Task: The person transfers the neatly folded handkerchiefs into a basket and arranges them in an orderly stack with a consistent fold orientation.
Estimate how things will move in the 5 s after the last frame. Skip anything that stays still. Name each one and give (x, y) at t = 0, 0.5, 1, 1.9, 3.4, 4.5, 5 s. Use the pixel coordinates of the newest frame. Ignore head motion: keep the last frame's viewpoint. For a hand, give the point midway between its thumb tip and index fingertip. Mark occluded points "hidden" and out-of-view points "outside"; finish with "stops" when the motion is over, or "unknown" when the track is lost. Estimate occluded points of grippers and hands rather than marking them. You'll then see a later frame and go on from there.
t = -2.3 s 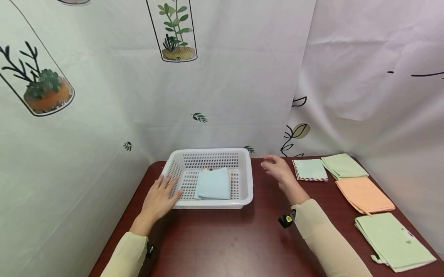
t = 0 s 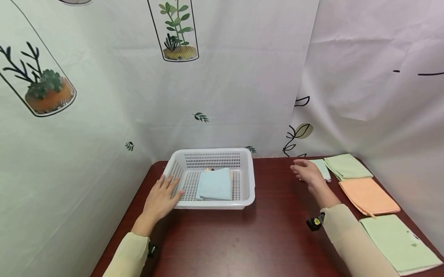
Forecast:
right hand: (292, 165) (302, 166) (309, 166) (315, 165) (326, 164) unknown

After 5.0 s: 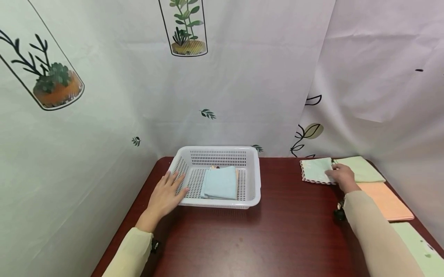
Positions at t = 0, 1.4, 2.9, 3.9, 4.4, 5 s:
mint handkerchief with striped border: (318, 171) (320, 169) (310, 171) (299, 170) (293, 170) (287, 170)
right hand: (331, 172) (328, 165) (319, 167) (309, 167) (302, 167) (297, 167)

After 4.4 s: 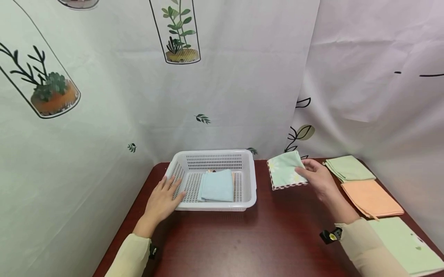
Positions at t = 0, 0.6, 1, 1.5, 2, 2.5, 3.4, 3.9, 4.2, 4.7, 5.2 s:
mint handkerchief with striped border: (287, 170) (281, 170) (278, 169) (273, 168) (267, 167) (264, 166) (253, 168) (245, 169) (242, 169) (236, 170) (231, 170)
right hand: (295, 167) (290, 167) (286, 165) (281, 164) (275, 163) (271, 163) (259, 165) (252, 166) (248, 166) (242, 166) (236, 166)

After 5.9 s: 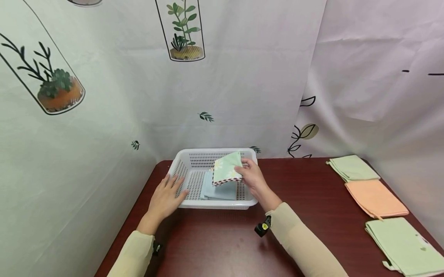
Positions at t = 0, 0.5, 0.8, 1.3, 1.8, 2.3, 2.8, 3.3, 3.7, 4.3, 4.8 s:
mint handkerchief with striped border: (228, 169) (222, 171) (218, 172) (214, 174) (216, 181) (219, 185) stops
right hand: (233, 165) (227, 167) (223, 169) (218, 171) (221, 177) (229, 169) (236, 166) (243, 163) (248, 162) (258, 164) (271, 167)

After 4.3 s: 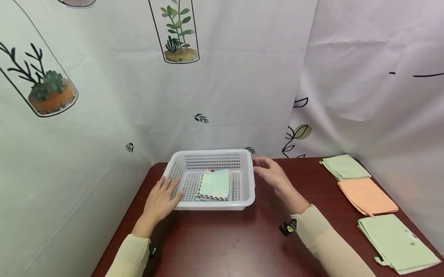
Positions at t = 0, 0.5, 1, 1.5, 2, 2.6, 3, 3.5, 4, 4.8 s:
right hand: (253, 165) (266, 167) (275, 170) (281, 171) (289, 173) (299, 177) (306, 180) (312, 183) (322, 187) (337, 193)

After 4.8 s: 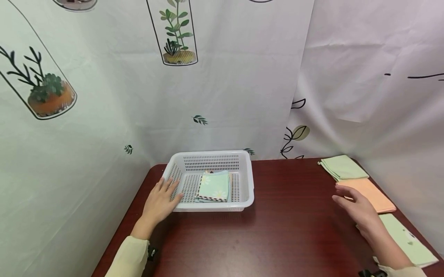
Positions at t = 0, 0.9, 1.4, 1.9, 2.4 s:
right hand: (335, 193) (361, 203) (371, 208) (382, 216) (386, 218)

